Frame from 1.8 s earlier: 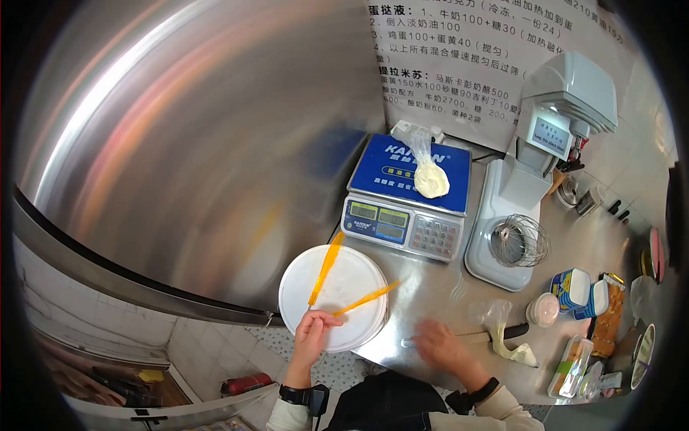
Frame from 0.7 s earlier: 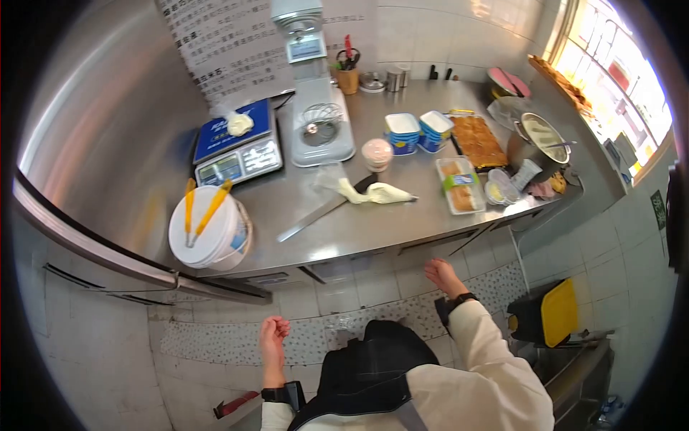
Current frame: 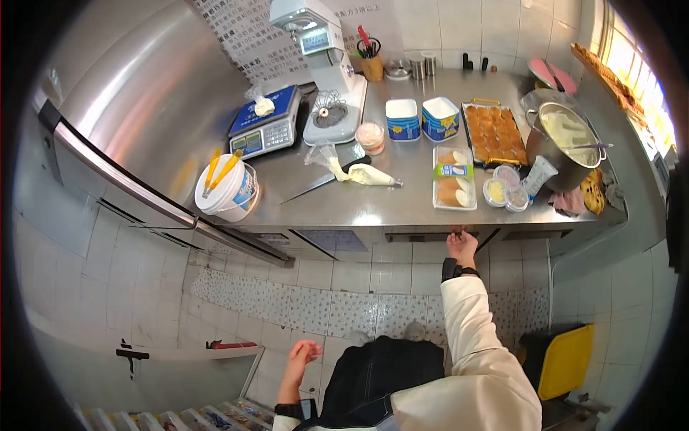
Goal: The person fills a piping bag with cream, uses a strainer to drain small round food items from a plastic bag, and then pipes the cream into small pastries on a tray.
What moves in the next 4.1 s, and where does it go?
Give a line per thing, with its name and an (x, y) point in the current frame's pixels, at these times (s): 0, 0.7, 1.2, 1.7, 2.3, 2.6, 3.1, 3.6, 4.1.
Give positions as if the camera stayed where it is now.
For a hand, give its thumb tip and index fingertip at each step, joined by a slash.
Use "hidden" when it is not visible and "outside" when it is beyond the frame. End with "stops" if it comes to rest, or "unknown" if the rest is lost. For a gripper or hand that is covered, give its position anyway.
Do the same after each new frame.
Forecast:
stainless steel fridge door: (535, 235) (535, 235) (545, 235) (578, 276) (592, 282) (583, 277) (580, 277) (581, 277) (594, 288)
left hand: (305, 343)/(313, 344) (312, 372)/(318, 372) (354, 334)/(356, 334) (504, 282)/(502, 283) (545, 258)/(545, 252) (559, 246)/(555, 243) (564, 227)/(560, 229) (562, 235)/(559, 240) (590, 284)/(585, 284)
right hand: (464, 229)/(460, 230) (467, 246)/(469, 244) (533, 229)/(526, 225) (544, 309)/(549, 310) (563, 344)/(580, 342) (568, 348)/(581, 346) (573, 349)/(585, 348) stops

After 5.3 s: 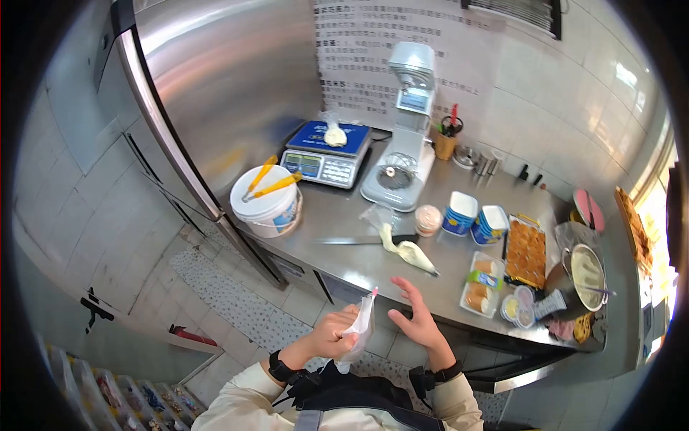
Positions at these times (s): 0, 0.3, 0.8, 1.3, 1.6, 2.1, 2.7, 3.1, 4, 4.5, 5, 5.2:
white translucent plastic bag of food: (358, 326) (342, 293) (328, 243) (334, 231) (329, 233) (330, 232) (330, 233) (328, 233) (317, 225) (292, 218) (290, 215) (292, 209)
left hand: (357, 335)/(348, 340) (334, 285)/(329, 291) (308, 245)/(304, 243) (327, 215)/(326, 207) (326, 213)/(324, 216) (326, 214)/(324, 214) (325, 211)/(322, 213) (325, 212)/(322, 214) (299, 210)/(300, 209) (267, 201)/(267, 202) stops
right hand: (394, 312)/(400, 285) (356, 272)/(353, 254) (344, 233)/(348, 231) (339, 217)/(344, 200) (338, 225)/(335, 199) (338, 221)/(329, 201) (338, 220)/(328, 205) (338, 216)/(329, 205) (335, 215)/(329, 205) (303, 198)/(303, 199) (301, 188)/(301, 188) (318, 166)/(320, 164)

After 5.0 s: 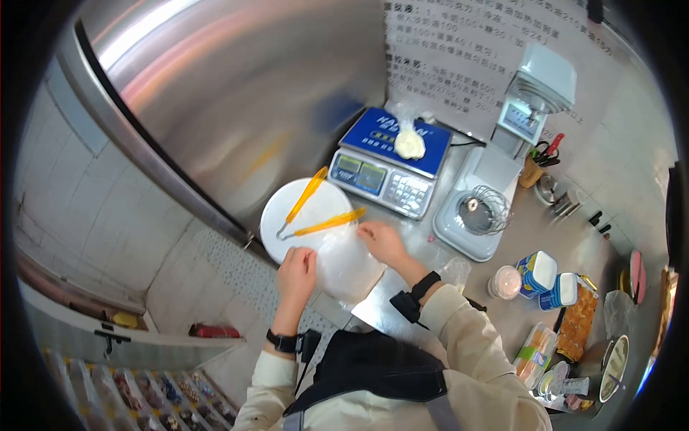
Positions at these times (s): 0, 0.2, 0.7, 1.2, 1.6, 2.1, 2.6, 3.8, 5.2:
small clear plastic bag of cream: (408, 140) (408, 140) (406, 133) (401, 256) (439, 312) (463, 295) (445, 280) (404, 270) (421, 288)
piping bag of cream: (456, 276) (456, 276) (456, 276) (456, 276) (456, 276) (456, 276) (456, 276) (477, 316) (531, 292)
left hand: (314, 256)/(309, 255) (313, 262)/(309, 256) (289, 290)/(294, 292) (392, 272)/(397, 245) (427, 316)/(433, 315) (434, 325)/(448, 307) (396, 255)/(405, 259) (417, 275)/(429, 238) (433, 320)/(444, 282)
right hand: (363, 232)/(363, 229) (390, 201)/(391, 194) (398, 151)/(421, 130) (409, 273)/(415, 240) (459, 332)/(467, 311) (472, 307)/(470, 306) (485, 282)/(480, 285) (457, 316)/(471, 303) (555, 250)/(531, 269)

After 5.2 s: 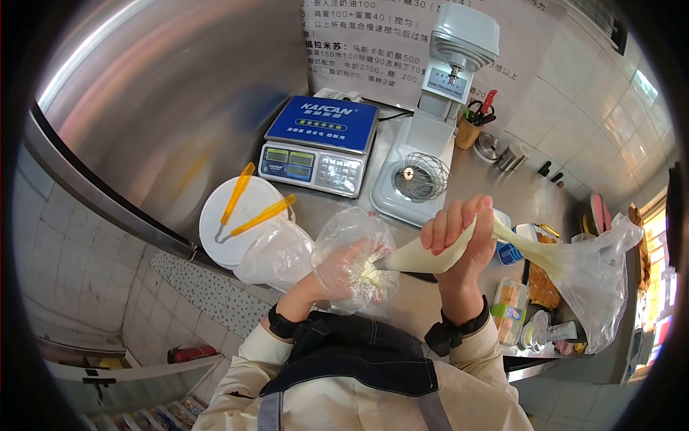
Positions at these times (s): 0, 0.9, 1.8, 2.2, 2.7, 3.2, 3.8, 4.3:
small clear plastic bag of cream: (358, 264) (361, 265) (365, 264) (378, 282) (367, 283) (370, 283) (367, 278) (379, 273)
piping bag of cream: (458, 242) (455, 246) (503, 302) (476, 286) (461, 282) (470, 282) (507, 278) (474, 291)
left hand: (380, 295)/(383, 254) (380, 273)/(385, 241) (376, 281)/(380, 248) (395, 311)/(407, 266) (387, 294)/(392, 275) (388, 289)/(394, 275) (380, 286)/(379, 276) (385, 304)/(393, 257)
right hand: (493, 197)/(469, 221) (496, 213)/(468, 230) (522, 288)/(511, 289) (527, 261)/(498, 274) (514, 250)/(481, 267) (517, 248)/(488, 269) (535, 250)/(523, 264) (482, 278)/(482, 285)

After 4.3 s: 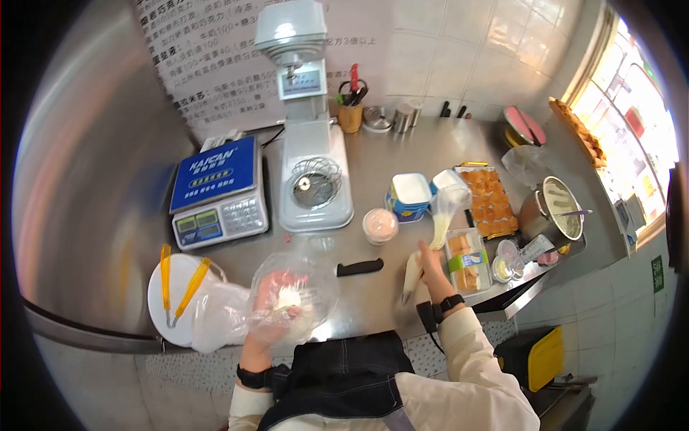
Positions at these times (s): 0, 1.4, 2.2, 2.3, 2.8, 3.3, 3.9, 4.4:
small clear plastic bag of cream: (291, 298) (291, 271) (298, 277) (299, 274) (299, 276) (299, 276) (299, 276) hidden
left hand: (304, 326)/(295, 279) (287, 281)/(289, 260) (274, 252)/(282, 246) (285, 256)/(280, 246) (299, 329)/(304, 325) (286, 415)/(288, 410) outside outside
right hand: (425, 243)/(430, 248) (307, 304)/(301, 262) (478, 344)/(482, 337) (493, 343)/(496, 340) (521, 305)/(511, 301) (470, 301)/(471, 299) (307, 362)/(308, 358) (238, 376)/(243, 375)

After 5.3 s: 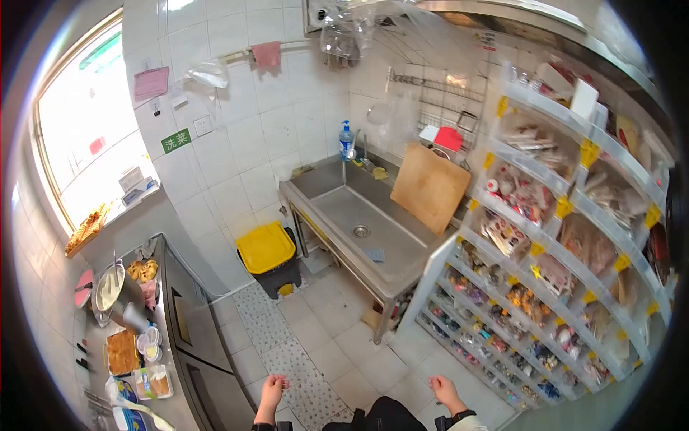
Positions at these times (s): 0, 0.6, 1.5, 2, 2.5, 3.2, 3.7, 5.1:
metal mesh strainer: (379, 111) (379, 111) (379, 111) (365, 109) (352, 108) (243, 290) outside outside
left hand: (280, 380)/(284, 379) (241, 314)/(245, 315) (236, 243)/(239, 245) unknown
right hand: (434, 380)/(431, 380) (349, 186)/(346, 181) (367, 95)/(374, 93) unknown

